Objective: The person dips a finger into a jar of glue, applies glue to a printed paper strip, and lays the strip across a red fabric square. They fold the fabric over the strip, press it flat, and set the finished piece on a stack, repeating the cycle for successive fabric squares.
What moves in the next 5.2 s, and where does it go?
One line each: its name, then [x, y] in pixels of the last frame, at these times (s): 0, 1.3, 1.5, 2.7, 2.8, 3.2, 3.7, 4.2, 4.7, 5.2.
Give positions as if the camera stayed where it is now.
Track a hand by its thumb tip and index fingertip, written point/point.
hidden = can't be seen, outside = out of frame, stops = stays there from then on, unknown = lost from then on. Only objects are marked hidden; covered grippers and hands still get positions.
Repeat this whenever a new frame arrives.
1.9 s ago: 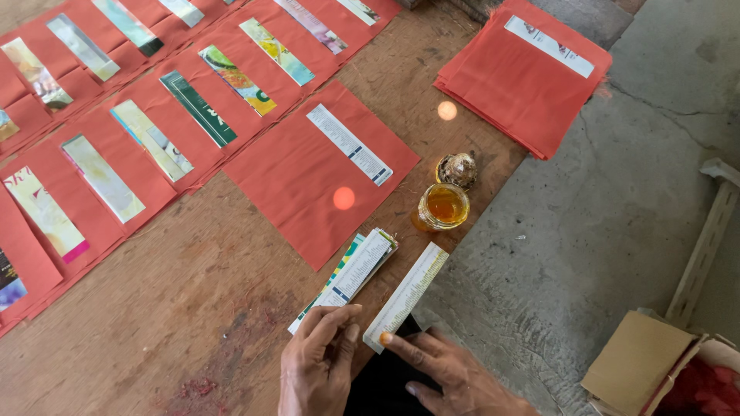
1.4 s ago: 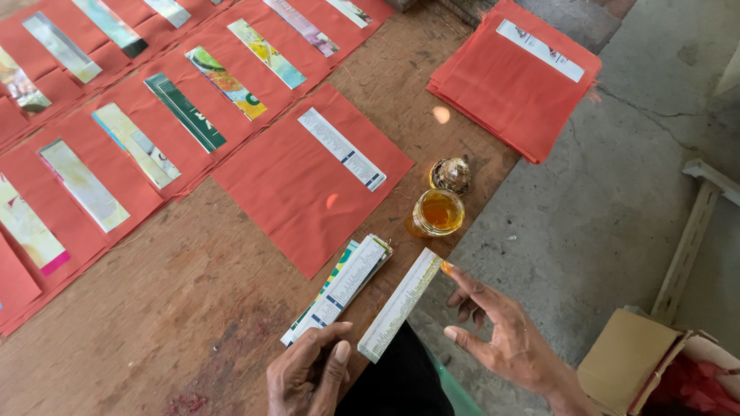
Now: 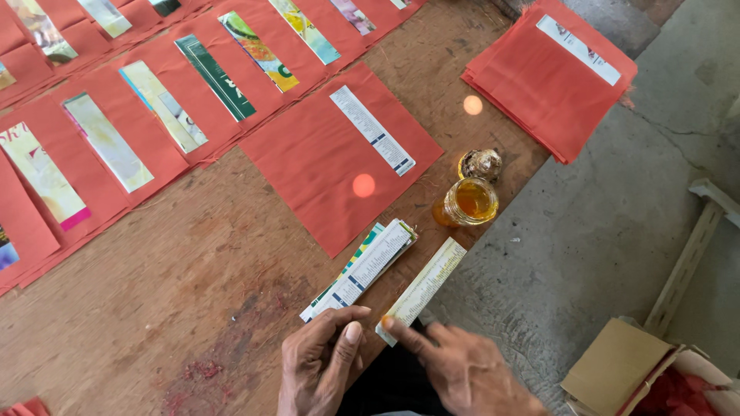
white printed paper strip: [421, 291] [413, 293] [413, 298] [414, 302] [413, 301] [411, 300] [409, 301] [412, 300] [422, 287] [440, 295]
left hand: [356, 325]/[365, 315] [335, 327]/[351, 321] [336, 332]/[350, 325] [335, 337]/[347, 323] [333, 338]/[345, 324] [349, 352]/[338, 327] [368, 362]/[374, 349] [369, 359]/[374, 352] [392, 364]/[378, 319] [344, 371]/[326, 342]
right hand: [432, 358]/[395, 313] [474, 330]/[431, 288] [486, 317]/[454, 274] [440, 367]/[389, 318] [441, 372]/[391, 322] [423, 380]/[381, 334] [470, 312]/[427, 272] [446, 357]/[422, 301] [409, 338]/[406, 323] [457, 339]/[452, 320]

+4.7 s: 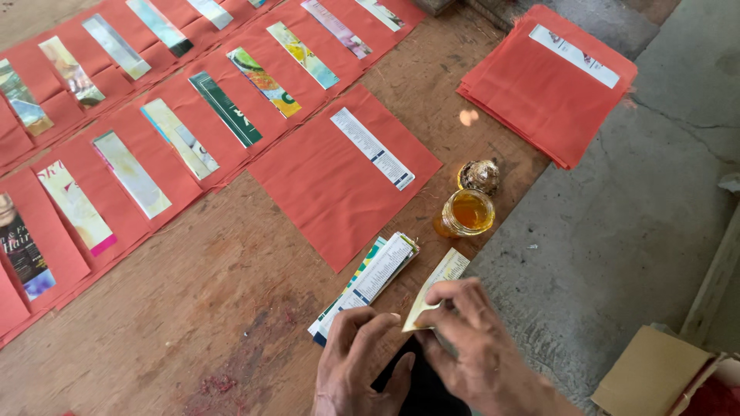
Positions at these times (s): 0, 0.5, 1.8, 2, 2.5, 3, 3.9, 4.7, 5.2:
white printed paper strip: [435, 287] [453, 293] [254, 342] [266, 332] [298, 337] [291, 329] [218, 352] stops
red fabric square: hidden outside outside outside [208, 381] [226, 374] stops
left hand: [408, 362]/[393, 319] [362, 370]/[343, 341] outside [210, 379]/[193, 375] [284, 346]/[266, 327] [238, 377]/[235, 375] [193, 400]/[174, 409] stops
right hand: [424, 337]/[420, 322] [471, 336]/[465, 316] [293, 329]/[288, 321] [306, 318]/[296, 306] [336, 326]/[328, 315] [356, 296]/[350, 291] [249, 316]/[256, 305] stops

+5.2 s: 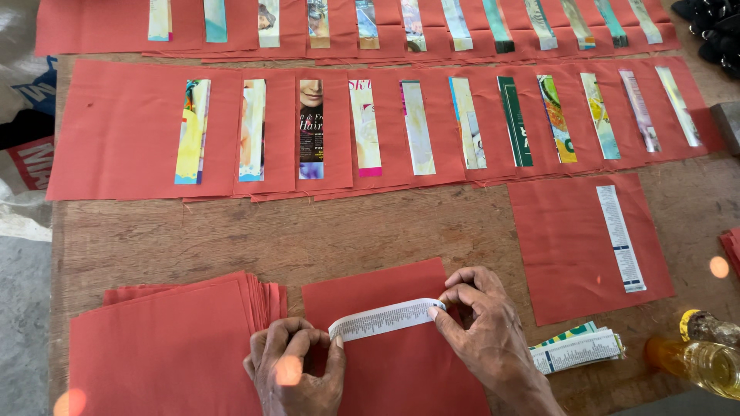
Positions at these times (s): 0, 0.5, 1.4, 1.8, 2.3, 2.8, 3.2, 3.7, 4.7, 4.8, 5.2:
left hand: [338, 340]/[326, 339] [316, 346]/[300, 332] [334, 333]/[299, 322] [333, 333]/[302, 321] [331, 333]/[300, 323] [330, 334]/[296, 321] [323, 332]/[296, 318] [422, 365]/[391, 312] [373, 378]/[355, 334] stops
right hand: [434, 312]/[443, 305] [470, 288]/[477, 261] [455, 304]/[468, 263] [456, 304]/[467, 265] [455, 304]/[465, 266] [405, 361]/[424, 299] [450, 335]/[474, 275] [445, 338]/[460, 285] [431, 336]/[451, 285] [446, 333]/[468, 284] [449, 331]/[469, 280]

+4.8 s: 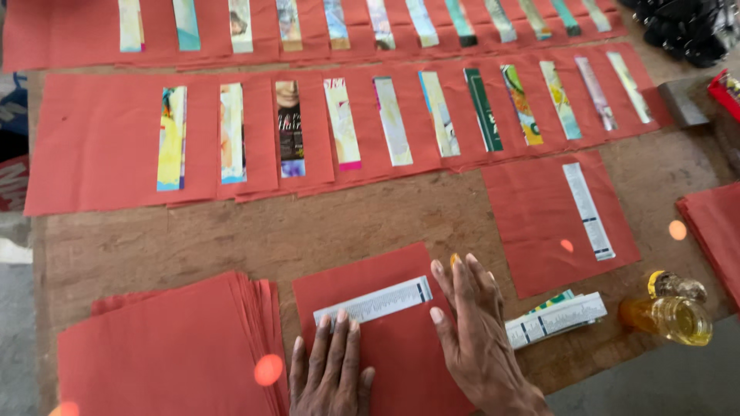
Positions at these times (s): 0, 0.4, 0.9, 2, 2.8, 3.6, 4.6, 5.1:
white printed paper strip: [372, 303] [373, 301] [374, 302] [377, 302] [410, 316] [422, 329] [467, 302] [493, 287]
red fabric square: [380, 333] [380, 333] [380, 333] [380, 333] [415, 358] [413, 350] [450, 354] [483, 313]
left hand: [369, 364]/[349, 323] [370, 363]/[349, 322] [377, 368]/[346, 325] [346, 360]/[310, 307] [362, 338]/[337, 297] [372, 317]/[322, 253] [393, 310]/[433, 219] [375, 286]/[385, 242]
right hand: [435, 311]/[451, 261] [438, 309]/[452, 257] [439, 307]/[451, 253] [437, 321]/[441, 272] [422, 332]/[448, 209] [425, 326]/[420, 193] [491, 320]/[547, 211] [560, 272]/[607, 159]

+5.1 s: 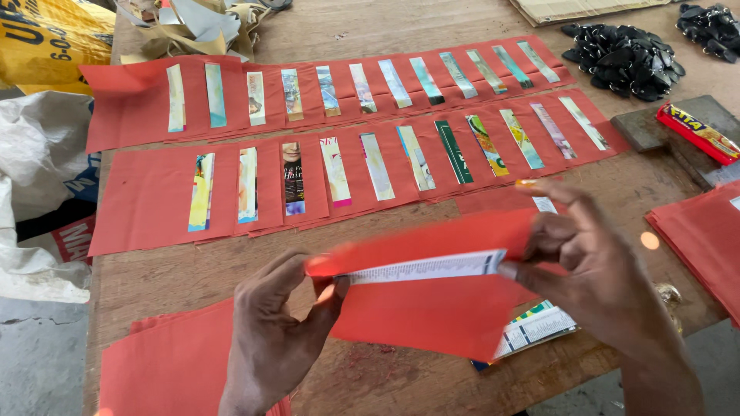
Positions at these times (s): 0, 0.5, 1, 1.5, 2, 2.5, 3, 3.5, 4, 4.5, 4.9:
white printed paper strip: [423, 268] [419, 280] [414, 291] [580, 270] [566, 229] stops
red fabric square: [425, 295] [406, 308] [408, 303] [538, 286] [523, 242] [526, 250] [520, 250] [535, 240] stops
left hand: [344, 282]/[347, 245] [398, 293]/[394, 269] [356, 271]/[318, 256] [498, 295]/[466, 193] [482, 227]/[462, 190] [484, 237]/[473, 186] [491, 253]/[484, 212] [511, 241]/[509, 234] [411, 199]/[413, 240] [407, 384]/[376, 333] [410, 398]/[392, 350]
right hand: [502, 269]/[524, 176] [415, 305]/[417, 188] [462, 314]/[469, 229] [602, 262]/[639, 163] [576, 217]/[598, 168] [584, 204]/[609, 161] [697, 251]/[646, 211] [596, 279]/[539, 224] [515, 288]/[452, 210] [423, 343]/[426, 288] [424, 346]/[423, 290]

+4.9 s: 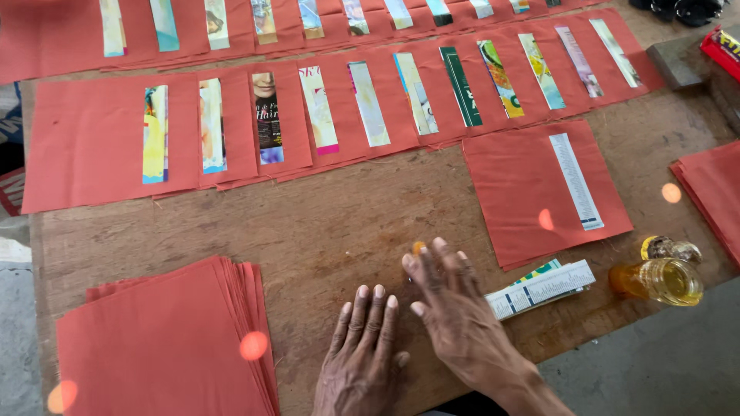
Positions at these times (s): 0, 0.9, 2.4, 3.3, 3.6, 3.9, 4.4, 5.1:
left hand: [402, 355]/[384, 309] [351, 358]/[331, 324] [350, 359]/[326, 318] outside/[390, 367] [377, 370]/[348, 321] [407, 406]/[391, 352] [406, 401]/[392, 353] [440, 394]/[427, 339]
right hand: [418, 306]/[420, 249] [387, 355]/[383, 299] [393, 355]/[385, 290] [375, 319]/[361, 263] [401, 345]/[390, 289] [375, 374]/[362, 316] [391, 375]/[374, 334] [470, 341]/[468, 277]

